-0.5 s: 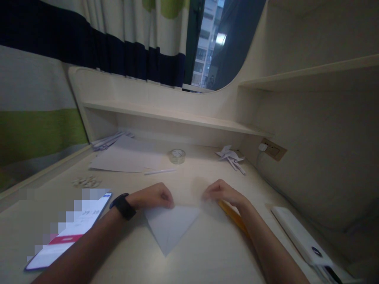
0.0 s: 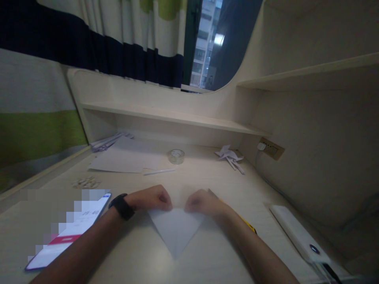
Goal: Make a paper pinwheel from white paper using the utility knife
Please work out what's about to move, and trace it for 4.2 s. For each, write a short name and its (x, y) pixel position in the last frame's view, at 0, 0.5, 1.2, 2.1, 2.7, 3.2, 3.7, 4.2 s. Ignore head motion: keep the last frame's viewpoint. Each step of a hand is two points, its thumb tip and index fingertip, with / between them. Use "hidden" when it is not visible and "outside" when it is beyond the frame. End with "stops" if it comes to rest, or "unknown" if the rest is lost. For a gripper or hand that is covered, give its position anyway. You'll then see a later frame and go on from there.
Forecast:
square sheet of white paper: (176, 228) (182, 210) (184, 210) (179, 204) (180, 204) (178, 205) (181, 205) (183, 206)
yellow utility knife: (249, 226) hidden hidden (221, 202) (210, 210) (204, 205) (204, 203) hidden
left hand: (171, 209)/(168, 214) (164, 188)/(162, 189) (171, 230)/(188, 196) (174, 195)/(176, 198) stops
right hand: (187, 211)/(186, 213) (191, 200)/(193, 203) (190, 194)/(190, 198) (218, 201)/(223, 192) (209, 213)/(205, 208) (200, 206)/(198, 201) (199, 206)/(199, 206) (198, 207)/(199, 207)

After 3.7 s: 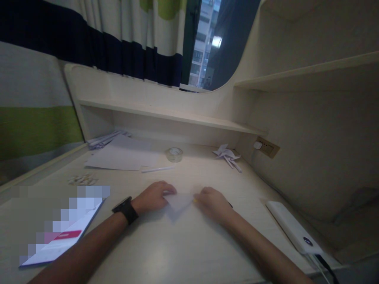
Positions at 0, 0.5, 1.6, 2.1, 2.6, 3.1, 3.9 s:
yellow utility knife: (203, 199) hidden (210, 202) (215, 200) (215, 204) (205, 199) (209, 198)
right hand: (197, 202)/(197, 203) (197, 203)/(197, 204) (197, 201)/(193, 197) (197, 199)/(193, 195) (196, 201)/(195, 201) (197, 200)/(197, 193) (203, 197)/(202, 198)

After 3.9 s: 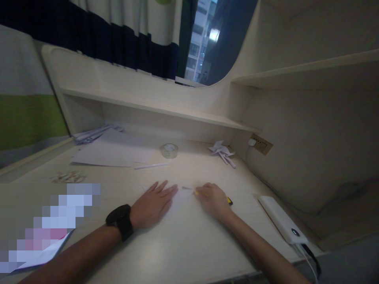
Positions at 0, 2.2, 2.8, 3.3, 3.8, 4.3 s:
square sheet of white paper: (181, 200) (164, 190) (168, 204) (170, 202) (169, 206) (167, 206)
yellow utility knife: (205, 194) (182, 186) (189, 189) (198, 204) (195, 194) (193, 198)
left hand: (172, 202)/(180, 190) (166, 197)/(161, 202) (166, 196)/(172, 191) (167, 192)/(167, 196) (166, 194)/(171, 196) (165, 191)/(173, 195)
right hand: (198, 193)/(197, 194) (180, 192)/(180, 186) (184, 195)/(185, 189) (200, 206)/(198, 206) (194, 199)/(189, 191) (192, 201)/(188, 198)

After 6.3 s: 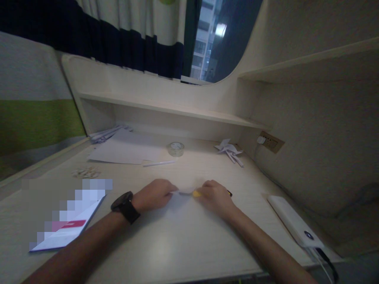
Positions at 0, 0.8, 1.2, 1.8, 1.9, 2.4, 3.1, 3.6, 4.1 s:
square sheet of white paper: (174, 207) (177, 204) (182, 204) (187, 202) (187, 203) (189, 205) stops
yellow utility knife: (200, 194) (199, 193) (200, 195) (199, 196) (200, 196) (203, 191) (205, 186) stops
left hand: (171, 194)/(179, 196) (172, 191)/(173, 194) (178, 210)/(182, 202) (189, 221)/(187, 200) (189, 224)/(187, 201) (189, 226)/(189, 201) (190, 234)/(188, 203) (196, 227)/(195, 199) (196, 227)/(195, 199)
right hand: (198, 196)/(196, 194) (199, 197)/(196, 194) (200, 197)/(195, 188) (203, 201)/(198, 199) (204, 200)/(198, 198) (208, 194)/(199, 193) (209, 190)/(201, 188) (209, 189)/(201, 188) (212, 187)/(204, 184)

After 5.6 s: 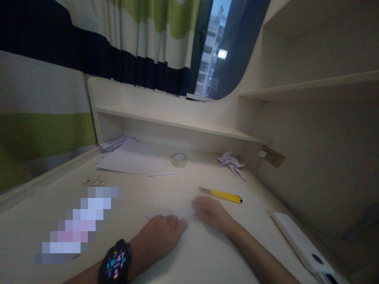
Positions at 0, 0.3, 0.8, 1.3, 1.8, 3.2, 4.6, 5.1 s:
square sheet of white paper: (185, 216) (188, 217) (183, 206) (182, 204) (185, 202) (185, 205) (184, 208) (185, 215)
left hand: (178, 227)/(177, 232) (183, 188)/(178, 195) (176, 203)/(176, 200) (174, 196)/(175, 195) (172, 202)/(170, 196) (93, 182)/(95, 182) (190, 188)/(192, 179) (182, 190)/(179, 193)
right hand: (194, 217)/(191, 209) (197, 199)/(198, 205) (200, 193)/(197, 194) (197, 198)/(197, 196) (200, 197)/(199, 192) (202, 197)/(200, 190) (209, 188)/(209, 189) (199, 196)/(202, 198)

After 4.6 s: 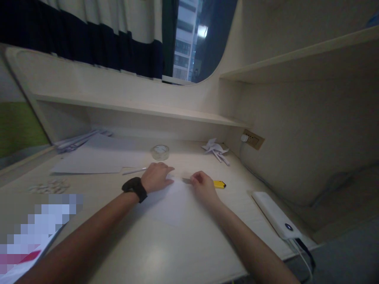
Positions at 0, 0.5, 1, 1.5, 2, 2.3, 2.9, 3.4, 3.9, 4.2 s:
square sheet of white paper: (168, 202) (168, 209) (167, 209) (164, 222) (161, 227) (159, 226) (156, 234) (154, 237) (154, 229) (154, 228)
small thin white stick: hidden (158, 183) (152, 185) (161, 187) (165, 191) (167, 194) (166, 196) (164, 199) (163, 197) (166, 202)
left hand: (173, 181)/(175, 171) (162, 184)/(160, 188) (156, 188)/(153, 192) (170, 184)/(170, 194) (168, 202)/(169, 197) (170, 206)/(174, 194) (168, 212)/(174, 197) (167, 216)/(171, 200) (164, 208)/(168, 197) (165, 204)/(167, 202)
right hand: (193, 178)/(192, 179) (182, 188)/(185, 189) (179, 187)/(177, 187) (177, 199)/(169, 199) (177, 195)/(174, 197) (174, 197)/(174, 196) (170, 209)/(172, 208) (169, 209)/(170, 209) (177, 199)/(179, 199) (181, 201)/(179, 201)

